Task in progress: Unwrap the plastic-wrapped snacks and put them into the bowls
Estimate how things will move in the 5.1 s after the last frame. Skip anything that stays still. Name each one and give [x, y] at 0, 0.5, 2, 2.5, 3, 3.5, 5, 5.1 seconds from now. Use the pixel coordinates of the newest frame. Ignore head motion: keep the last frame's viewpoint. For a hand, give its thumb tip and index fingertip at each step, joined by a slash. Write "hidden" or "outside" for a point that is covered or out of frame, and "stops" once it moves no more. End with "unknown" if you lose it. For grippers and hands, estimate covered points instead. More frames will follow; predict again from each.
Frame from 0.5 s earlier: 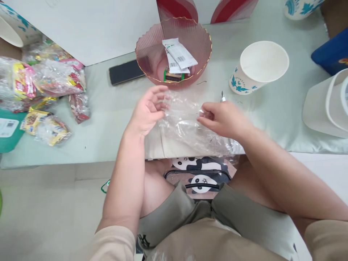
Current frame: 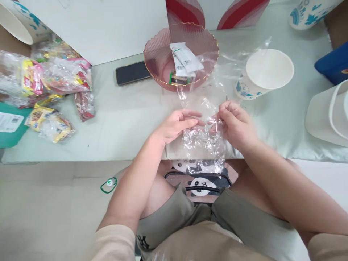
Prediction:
clear plastic wrap: [206, 123] [198, 132] [207, 124] [202, 129] [204, 130] [203, 127] hidden hidden
left hand: [199, 120]/[199, 115] [186, 114]/[187, 116] [190, 114]/[188, 113] [190, 126]/[191, 116] [202, 131]/[206, 122] [205, 132]/[203, 112] [168, 99]/[170, 102] [159, 93]/[164, 98]
right hand: [213, 109]/[218, 113] [213, 118]/[213, 118] [218, 118]/[217, 114] [209, 125]/[212, 117] [202, 136]/[202, 137] [206, 127]/[210, 123] [242, 49]/[250, 56] [243, 45]/[252, 51]

